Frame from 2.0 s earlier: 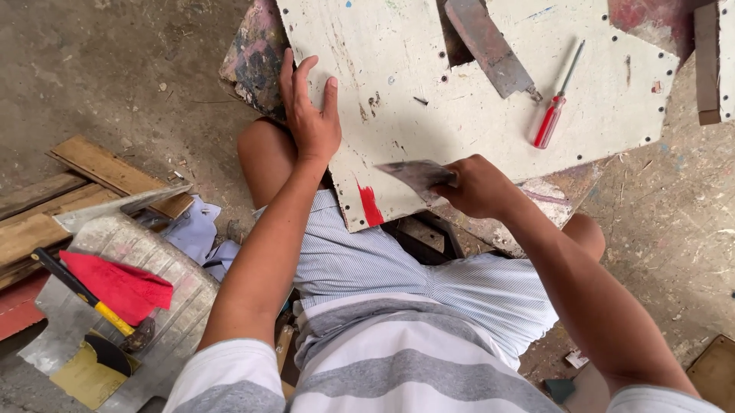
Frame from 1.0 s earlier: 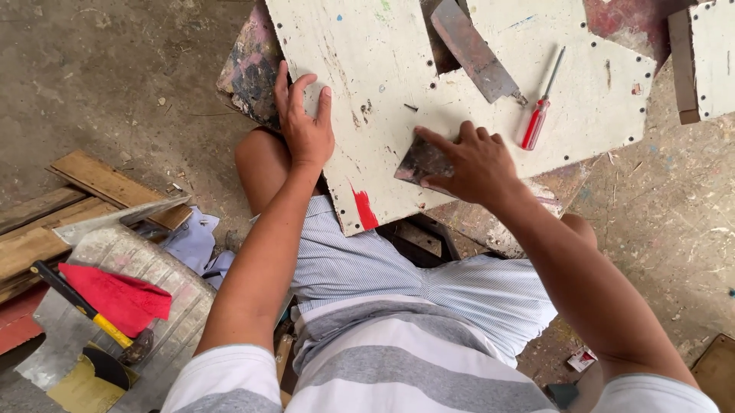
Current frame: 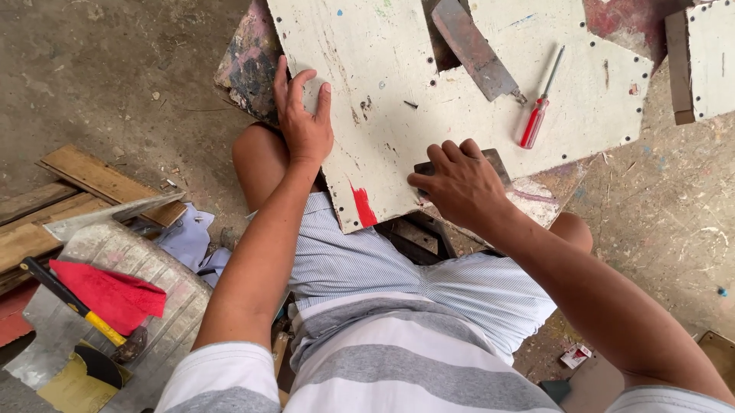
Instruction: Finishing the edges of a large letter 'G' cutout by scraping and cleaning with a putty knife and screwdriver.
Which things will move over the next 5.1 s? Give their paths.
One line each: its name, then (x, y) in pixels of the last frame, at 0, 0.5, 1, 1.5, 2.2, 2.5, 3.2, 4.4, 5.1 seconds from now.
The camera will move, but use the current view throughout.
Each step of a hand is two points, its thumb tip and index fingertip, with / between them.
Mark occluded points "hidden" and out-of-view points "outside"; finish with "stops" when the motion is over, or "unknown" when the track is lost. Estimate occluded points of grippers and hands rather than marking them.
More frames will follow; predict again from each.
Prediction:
rectangular metal scraper blade: (462, 174) (453, 206) (491, 219) (497, 217) (505, 172) (443, 156) (497, 160) (475, 200) (465, 190)
left hand: (325, 85)/(317, 75) (324, 85)/(317, 75) (367, 117)/(365, 111) (424, 202)/(416, 203) (426, 236)/(418, 232) (411, 192)/(413, 184) (418, 216)/(415, 213) (445, 192)/(449, 191) (440, 188)/(445, 187)
right hand: (427, 193)/(421, 182) (423, 204)/(446, 184) (491, 202)/(508, 163) (507, 201)/(495, 201) (513, 178)/(508, 171) (449, 181)/(460, 157) (483, 185)/(493, 160) (444, 213)/(427, 237) (435, 207)/(437, 231)

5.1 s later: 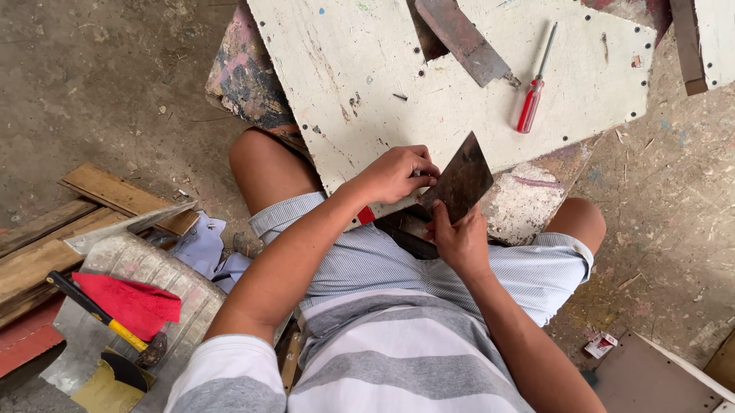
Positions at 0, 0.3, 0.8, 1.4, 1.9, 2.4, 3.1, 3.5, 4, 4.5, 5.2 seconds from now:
rectangular metal scraper blade: (459, 181) (455, 170) (464, 182) (453, 162) (409, 162) (389, 168) (454, 170) (460, 166) (445, 189) (447, 184) (454, 237)
left hand: (436, 181)/(441, 179) (430, 176)/(434, 173) (436, 181)/(440, 176) (421, 174)/(427, 170) (400, 185)/(404, 182) (404, 197)/(404, 200) (383, 149)/(377, 139) stops
right hand: (431, 200)/(433, 225) (434, 196)/(445, 210) (430, 210)/(428, 236) (434, 195)/(445, 218) (428, 183)/(439, 183) (417, 188)/(380, 116) (423, 194)/(420, 166) (420, 191)/(412, 176) (422, 200)/(436, 184) (426, 198)/(435, 185) (432, 203)/(446, 195)

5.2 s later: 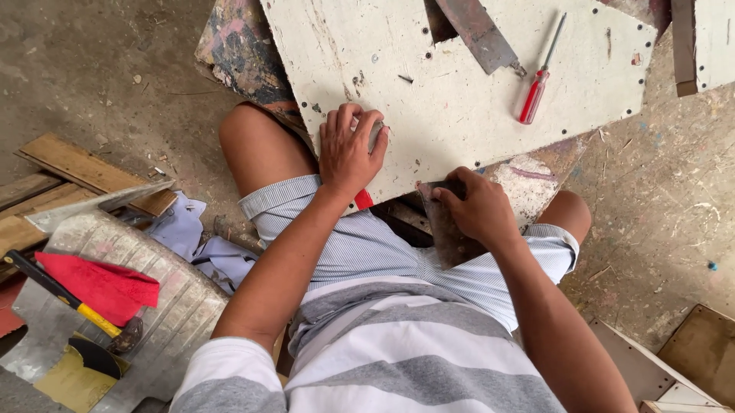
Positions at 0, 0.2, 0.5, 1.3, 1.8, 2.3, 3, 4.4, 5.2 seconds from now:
rectangular metal scraper blade: (452, 225) (449, 226) (439, 231) (424, 233) (404, 224) (500, 220) (494, 207) (481, 145) (463, 114)
left hand: (384, 129)/(378, 122) (381, 129)/(376, 119) (359, 109)/(337, 79) (355, 108)/(336, 82) (348, 109)/(331, 84) (417, 190)/(415, 177) (411, 186)/(412, 178) (397, 103)/(407, 81) (418, 178)/(423, 169)
right hand: (434, 190)/(447, 182) (433, 190)/(439, 185) (427, 192)/(440, 197) (426, 192)/(438, 202) (421, 194)/(424, 205) (521, 211)/(518, 214) (520, 195)/(523, 198) (492, 143)/(520, 105) (523, 116)/(545, 99)

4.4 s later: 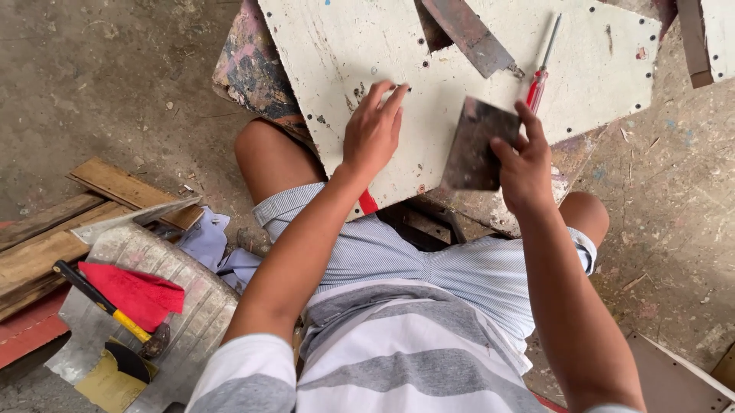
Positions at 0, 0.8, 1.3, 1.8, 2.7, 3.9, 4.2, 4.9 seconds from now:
rectangular metal scraper blade: (480, 145) (460, 115) (460, 115) (460, 115) (421, 156) (538, 147) (550, 131) (458, 70)
left hand: (397, 110)/(406, 89) (420, 180)/(425, 171) (417, 176)/(420, 166) (404, 165)/(411, 157) (357, 116)/(363, 110) (415, 189)/(417, 181) (421, 194)/(420, 190) (421, 193)/(435, 173)
right hand: (492, 142)/(517, 103) (523, 114)/(543, 96) (425, 191)/(421, 189) (434, 137)/(486, 100) (418, 181)/(440, 122) (530, 148)/(560, 109) (548, 128)/(575, 92) (511, 102)/(553, 57)

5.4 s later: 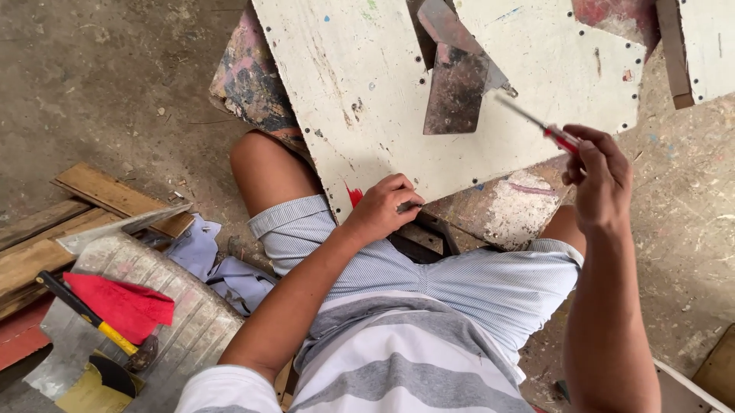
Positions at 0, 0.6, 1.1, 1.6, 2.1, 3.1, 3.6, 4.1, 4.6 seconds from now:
red-handled screwdriver: (549, 131) (464, 204) (457, 204) (425, 205) (426, 209) hidden hidden hidden hidden
right hand: (586, 146)/(565, 132) (474, 214)/(473, 201) (459, 216)/(447, 203) (430, 230)/(436, 210) (436, 219)/(436, 221) (431, 208)/(424, 177) (425, 214)/(406, 174) (423, 207)/(412, 169) (428, 211)/(410, 160)

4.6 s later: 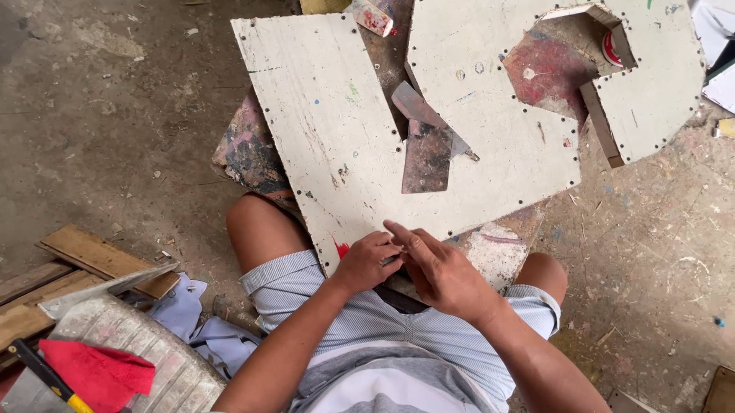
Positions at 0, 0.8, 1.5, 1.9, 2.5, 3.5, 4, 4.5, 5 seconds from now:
red-handled screwdriver: hidden (403, 251) (420, 249) (423, 253) (426, 248) (420, 254) (420, 247) (426, 251) (423, 253)
right hand: (406, 259)/(387, 216) (411, 249)/(390, 231) (415, 255)/(409, 240) (414, 263)/(434, 259) (427, 256)/(430, 254) (428, 267)/(441, 266) (424, 250)/(436, 247) (433, 261)/(430, 249) (432, 268)/(438, 260)

